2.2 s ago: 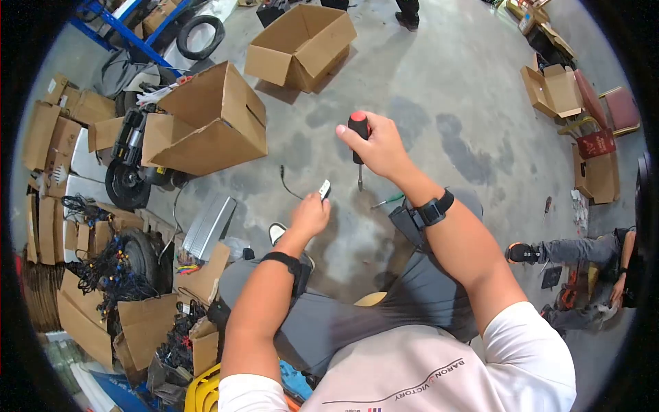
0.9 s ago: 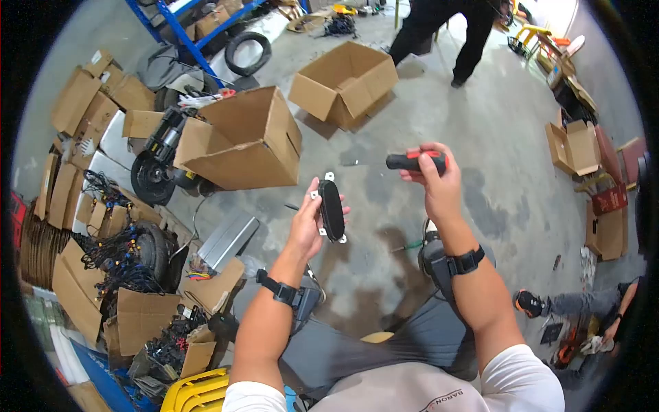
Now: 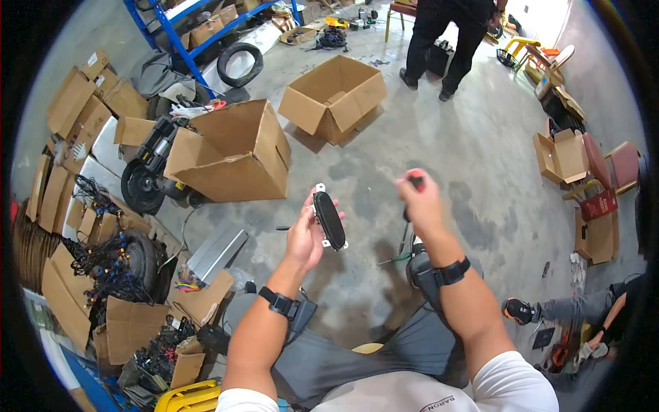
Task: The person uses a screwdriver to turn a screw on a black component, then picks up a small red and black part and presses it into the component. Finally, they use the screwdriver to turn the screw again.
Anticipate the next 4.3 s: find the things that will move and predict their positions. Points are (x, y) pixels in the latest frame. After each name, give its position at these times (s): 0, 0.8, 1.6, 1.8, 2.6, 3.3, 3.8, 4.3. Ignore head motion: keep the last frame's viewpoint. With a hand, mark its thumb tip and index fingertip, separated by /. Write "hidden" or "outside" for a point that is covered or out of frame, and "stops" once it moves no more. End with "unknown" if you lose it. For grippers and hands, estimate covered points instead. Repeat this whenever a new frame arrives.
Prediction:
red and black screwdriver: (412, 201) (354, 220) (355, 220) (354, 222) (348, 227) (350, 225) (375, 201) (393, 183)
black oval component with white tabs and cable: (328, 218) (338, 218) (339, 218) (339, 221) (336, 224) (337, 223) (315, 215) (311, 210)
left hand: (311, 207)/(319, 190) (324, 210)/(325, 192) (322, 211)/(327, 199) (323, 211)/(327, 201) (323, 213)/(327, 205) (325, 215)/(336, 214) (301, 206)/(315, 198) (302, 201)/(310, 196)
right hand: (399, 179)/(401, 180) (335, 235)/(350, 218) (334, 234)/(351, 217) (334, 235)/(351, 219) (331, 239)/(347, 224) (333, 237)/(347, 223) (363, 206)/(370, 183) (387, 183)/(392, 172)

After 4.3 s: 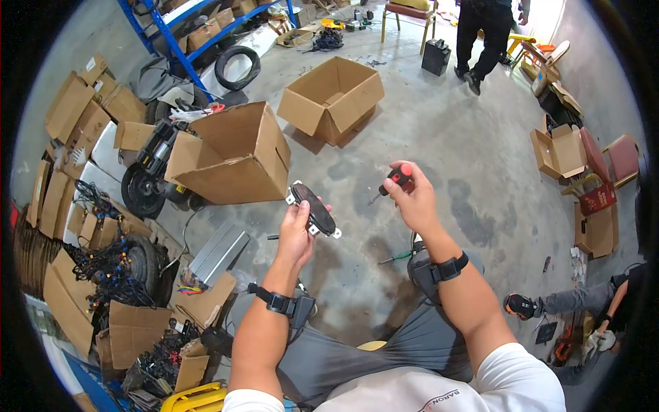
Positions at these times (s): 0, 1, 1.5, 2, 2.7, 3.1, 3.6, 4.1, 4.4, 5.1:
red and black screwdriver: (393, 181) (380, 190) (375, 193) (372, 201) (374, 206) stops
right hand: (387, 181)/(392, 170) (398, 175)/(393, 168) (390, 182)/(386, 172) (381, 192)/(384, 186) (392, 192)/(387, 179) (390, 195)/(383, 179) (387, 201)/(383, 184) (385, 210)/(381, 169) (388, 199)/(385, 169) (387, 195)/(379, 184)

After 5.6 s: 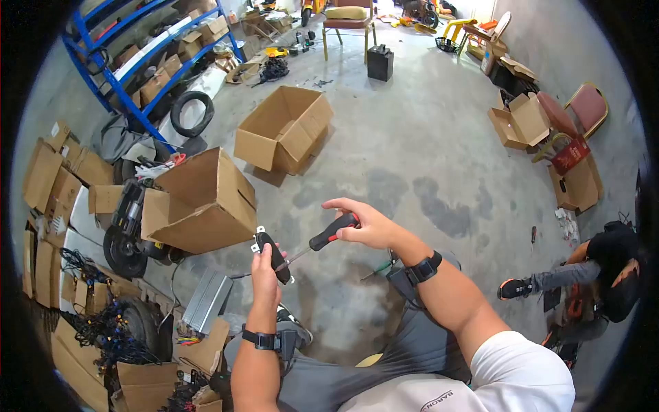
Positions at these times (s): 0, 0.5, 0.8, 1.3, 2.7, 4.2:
red and black screwdriver: (324, 238) (326, 237) (326, 236) (324, 234) (324, 228) (310, 273)
black oval component with white tabs and cable: (273, 256) (273, 256) (274, 256) (273, 256) (281, 256) (292, 257)
left hand: (264, 244)/(271, 243) (269, 244)/(273, 242) (275, 246)/(275, 245) (277, 247)/(275, 244) (271, 244)/(280, 241) (271, 242)/(297, 244)
right hand: (338, 227)/(327, 208) (336, 220)/(331, 210) (335, 220)/(332, 212) (334, 223)/(330, 201) (331, 225)/(327, 207) (306, 278)/(297, 268)

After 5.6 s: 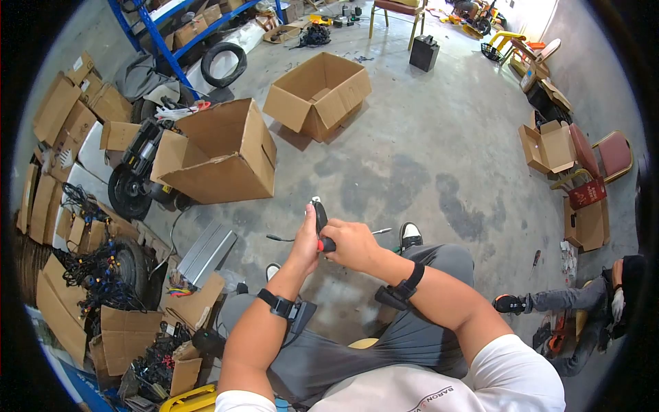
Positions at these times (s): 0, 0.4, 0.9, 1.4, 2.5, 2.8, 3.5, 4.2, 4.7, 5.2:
red and black screwdriver: (328, 244) (329, 242) (328, 242) (328, 242) (336, 226) (337, 225) (343, 220) (346, 217) (347, 217) (342, 226)
left hand: (305, 206)/(328, 214) (307, 205)/(332, 213) (309, 207)/(326, 212) (309, 207)/(327, 214) (301, 208)/(322, 210) (304, 210)/(324, 210) (306, 208)/(321, 208) (315, 210)/(319, 204) (315, 210)/(316, 205) (305, 206)/(310, 202)
right hand: (328, 250)/(326, 237) (325, 249)/(327, 236) (327, 250)/(326, 235) (325, 249)/(326, 235) (321, 234)/(333, 217) (321, 238)/(333, 228) (325, 231)/(337, 223) (328, 224)/(340, 226) (329, 223)/(337, 224) (328, 240)/(329, 219)

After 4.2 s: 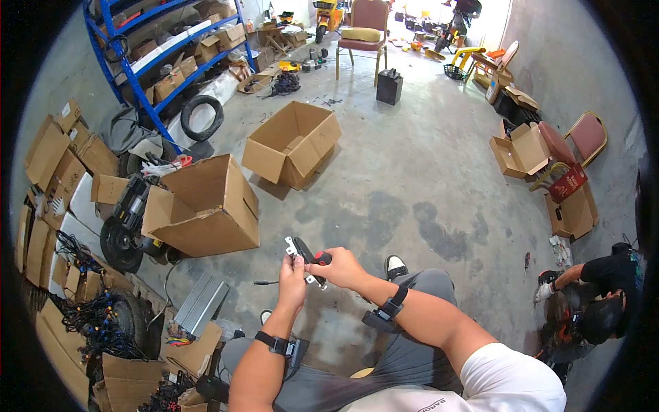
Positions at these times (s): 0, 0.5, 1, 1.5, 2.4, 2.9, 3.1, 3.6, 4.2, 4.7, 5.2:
red and black screwdriver: (324, 260) (325, 259) (322, 268) (320, 269) (342, 239) (343, 229) (342, 229) (342, 230) (340, 231) (341, 234) (343, 241)
black oval component with white tabs and cable: (307, 260) (304, 260) (296, 258) (295, 258) (283, 258) stops
left hand: (296, 256)/(299, 250) (296, 256)/(297, 251) (287, 254)/(290, 249) (292, 255)/(292, 250) (268, 250)/(284, 247) (275, 250)/(290, 249) stops
right hand: (308, 268)/(320, 268) (309, 267)/(318, 266) (310, 282)/(310, 263) (308, 283)/(311, 268) (334, 240)/(340, 231) (362, 209)/(359, 206) (360, 212)/(357, 208) (358, 213)/(356, 208) (357, 215)/(355, 209) (359, 218)/(355, 210) (359, 225)/(353, 206)

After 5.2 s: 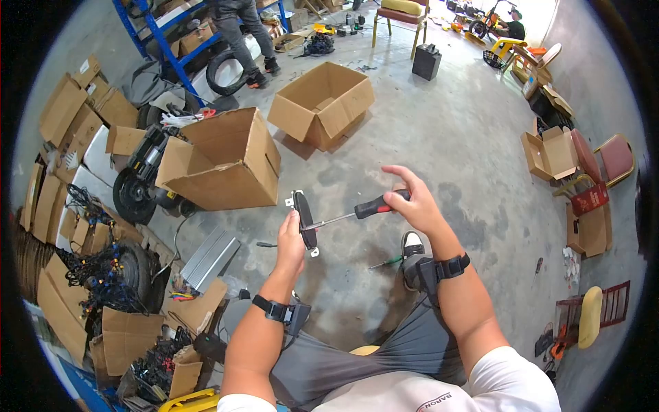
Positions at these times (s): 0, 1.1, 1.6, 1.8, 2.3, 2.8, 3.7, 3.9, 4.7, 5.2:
red and black screwdriver: (370, 208) (348, 229) (351, 227) (351, 226) (351, 226) (354, 224) (354, 226) stops
black oval component with white tabs and cable: (306, 221) (322, 215) (322, 215) (320, 213) (325, 214) (325, 212) (323, 215) stops
left hand: (292, 211)/(306, 209) (316, 214)/(320, 210) (322, 216)/(322, 212) (321, 216)/(319, 210) (325, 219)/(324, 214) (320, 216)/(321, 213) (318, 217)/(320, 214) (317, 219)/(319, 216) (325, 220)/(321, 212) (325, 221)/(321, 212)
right hand: (389, 193)/(385, 173) (330, 245)/(342, 234) (329, 243)/(339, 238) (330, 239)/(339, 233) (331, 244)/(340, 235) (332, 240)/(342, 226) (333, 235)/(342, 237) (332, 237)/(341, 235) stops

